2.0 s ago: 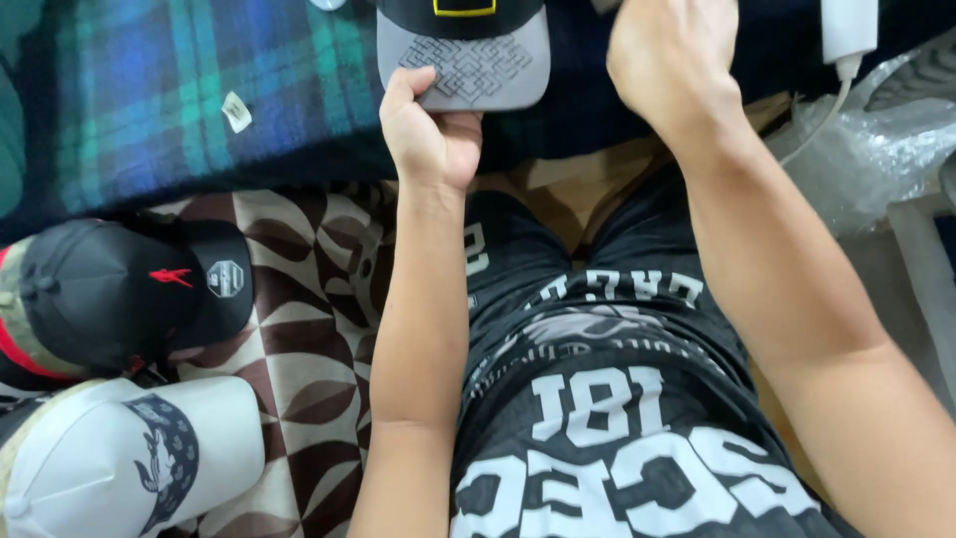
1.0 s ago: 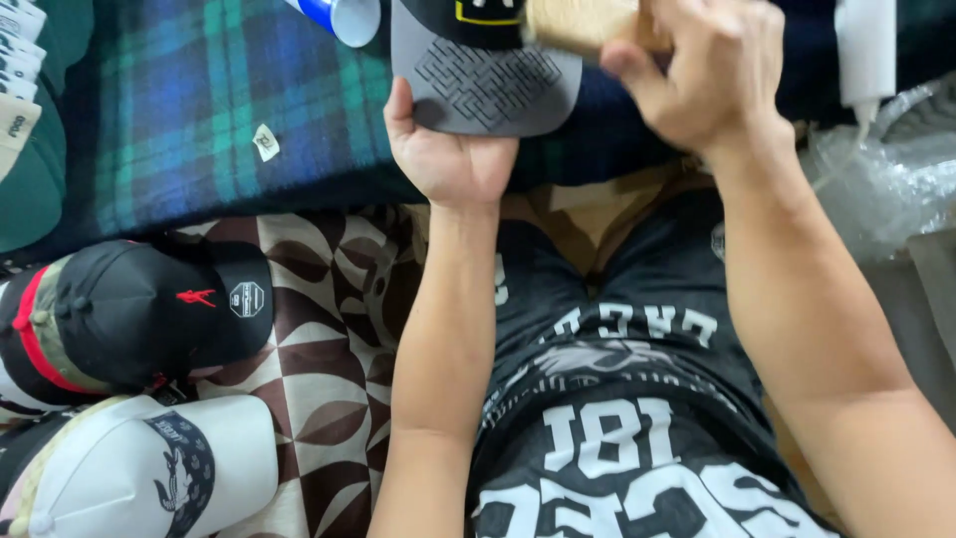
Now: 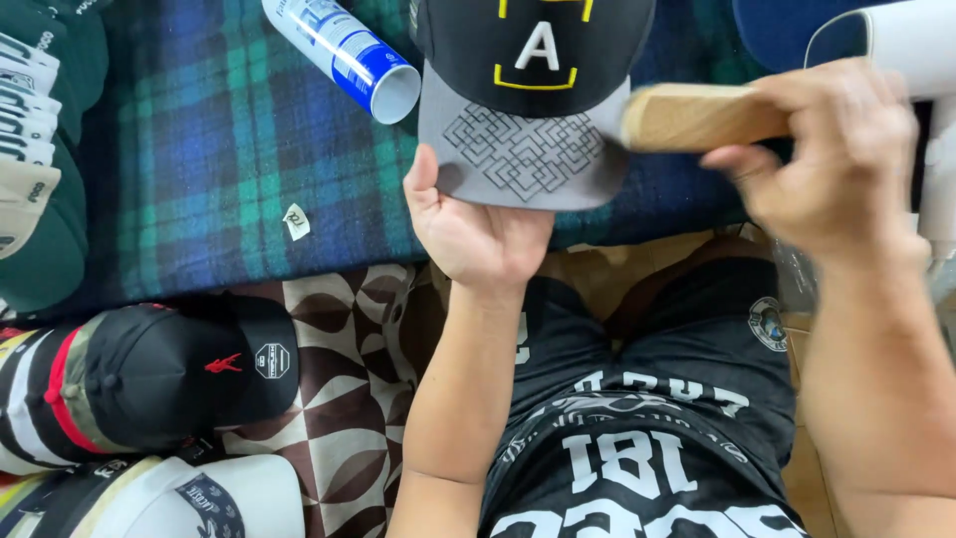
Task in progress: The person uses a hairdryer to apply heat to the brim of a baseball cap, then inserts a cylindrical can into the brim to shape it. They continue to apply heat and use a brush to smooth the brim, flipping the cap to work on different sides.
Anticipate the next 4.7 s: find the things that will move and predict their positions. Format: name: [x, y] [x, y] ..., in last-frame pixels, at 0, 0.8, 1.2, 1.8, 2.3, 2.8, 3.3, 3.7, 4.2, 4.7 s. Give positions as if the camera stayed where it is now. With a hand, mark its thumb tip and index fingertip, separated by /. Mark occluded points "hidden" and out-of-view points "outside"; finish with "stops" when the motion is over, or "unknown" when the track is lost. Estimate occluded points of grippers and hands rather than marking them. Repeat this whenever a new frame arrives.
black baseball cap with gray and yellow brim: [530, 78] [530, 70] [546, 70] [516, 72] [447, 78] [523, 50] [462, 100] [484, 77] [630, 79] [602, 158]
wooden brush: [732, 117] [622, 179] [604, 166] [606, 138] [701, 53] [450, 87] [603, 161] [630, 71] hidden hidden
left hand: [421, 150]/[465, 91] [406, 147]/[465, 84] [446, 164]/[505, 93] [415, 159]/[488, 101] [344, 166]/[392, 102] [447, 185]/[495, 116] [385, 181]/[420, 130] [378, 159]/[410, 109] [564, 200]/[506, 122] [628, 106]/outside
right hand: [698, 153]/[760, 90] [643, 191]/[652, 176] [601, 194]/[626, 142] [608, 186]/[621, 142] [708, 103]/[732, 47] [513, 127]/[488, 91] [649, 178]/[636, 204] [657, 143]/[638, 76] [723, 104]/[718, 81] [675, 144]/[656, 118]

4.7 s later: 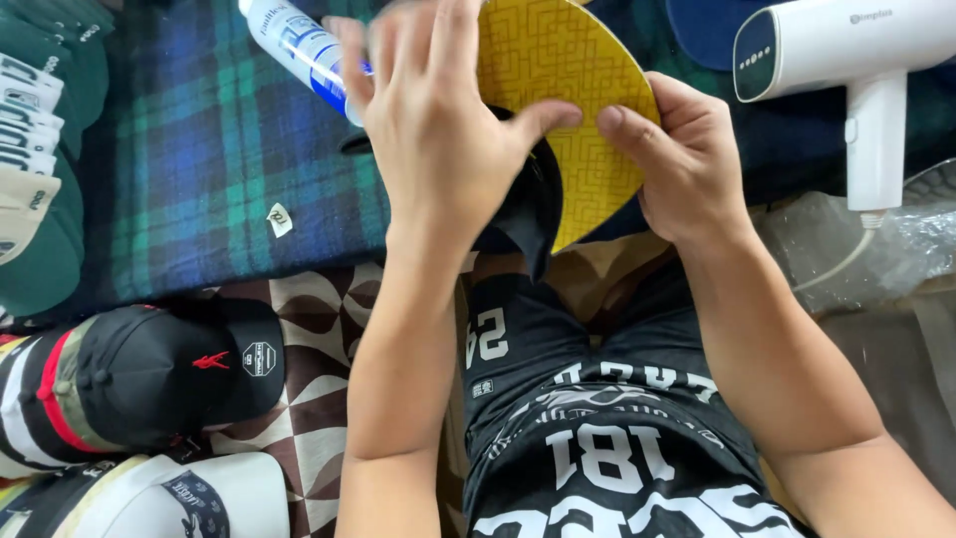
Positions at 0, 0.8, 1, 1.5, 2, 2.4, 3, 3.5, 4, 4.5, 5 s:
black baseball cap with gray and yellow brim: [550, 134] [541, 135] [539, 140] [535, 144] [526, 128] [492, 128] [497, 148] [487, 80] [495, 86] [504, 100] [505, 120]
left hand: [574, 91]/outside [493, 110]/[459, 55] [500, 116]/[434, 33] [487, 84]/[459, 75] [359, 67]/[394, 26] [388, 123]/[330, 87] [438, 104]/[401, 63] [500, 86]/[360, 72] [482, 86]/[399, 79] [489, 96]/[399, 81] [440, 133]/[410, 65]
right hand: [609, 116]/[596, 98] [569, 81]/[593, 15] [559, 83]/[577, 22] [546, 94]/[558, 33] [604, 44]/outside [580, 84]/[583, 34] [558, 106]/[558, 53] [519, 86]/[573, 44] [511, 91]/[579, 27] [519, 123]/[581, 15] [665, 10]/outside

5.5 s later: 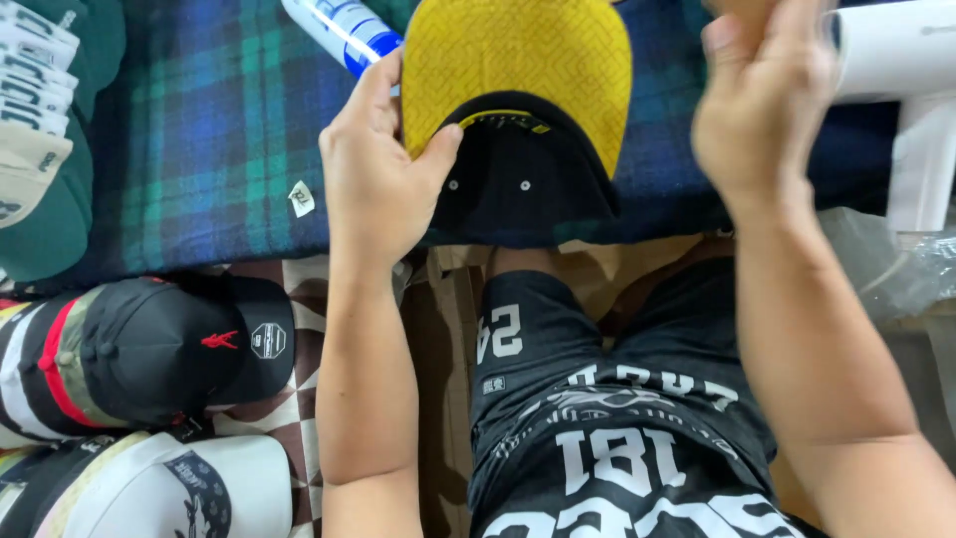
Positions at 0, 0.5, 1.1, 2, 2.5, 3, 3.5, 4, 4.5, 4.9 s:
black baseball cap with gray and yellow brim: [515, 112] [517, 88] [496, 42] [524, 85] [556, 97] [560, 90] [573, 82] [577, 83] [568, 80] [573, 86]
wooden brush: [747, 18] [612, 47] [690, 27] [688, 99] stops
left hand: [456, 121]/[417, 38] [475, 114]/[423, 36] [428, 100]/[389, 78] [510, 145]/[498, 117] [521, 160]/[520, 139] [500, 146]/[502, 113] [513, 158]/[526, 136] [518, 155]/[528, 128] [509, 147]/[514, 122] [518, 153]/[516, 127]
right hand: [707, 32]/outside [602, 105]/[616, 57] [723, 76]/[699, 24] [619, 123]/[605, 87] [635, 114]/[621, 80] [633, 112]/[626, 75] [649, 103]/[635, 77] [656, 97]/[637, 76] [630, 123]/[629, 78] [631, 129]/[636, 77]

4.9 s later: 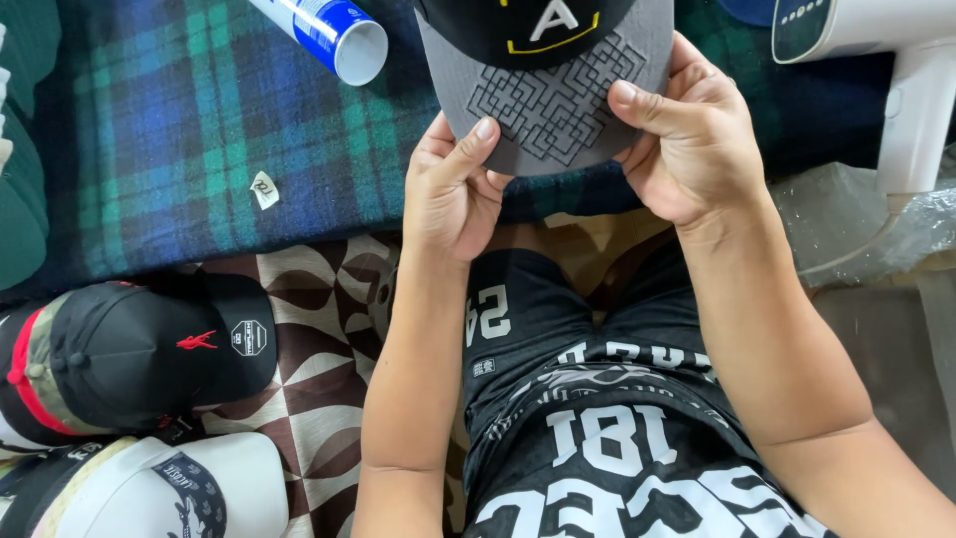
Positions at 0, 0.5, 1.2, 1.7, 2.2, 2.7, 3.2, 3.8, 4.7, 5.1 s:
black baseball cap with gray and yellow brim: [547, 48] [533, 42] [531, 42] [475, 30] [505, 15] [508, 72] [548, 130] [548, 131] [472, 41] [475, 77]
left hand: [491, 126]/[488, 97] [483, 132]/[475, 87] [488, 145]/[480, 99] [438, 136]/[436, 83] [409, 82]/[422, 61] [380, 89]/[404, 81] [398, 113]/[424, 87] [396, 101]/[423, 85] [379, 101]/[430, 107] [472, 208]/[391, 123]
right hand: [611, 93]/[616, 34] [608, 83]/[602, 35] [604, 79]/[597, 32] [614, 85]/[577, 37] [611, 30]/[600, 38] [617, 22]/[635, 64] [658, 24]/[698, 80] [644, 9]/[694, 71] [626, 110]/[609, 17] [580, 151]/[576, 87]

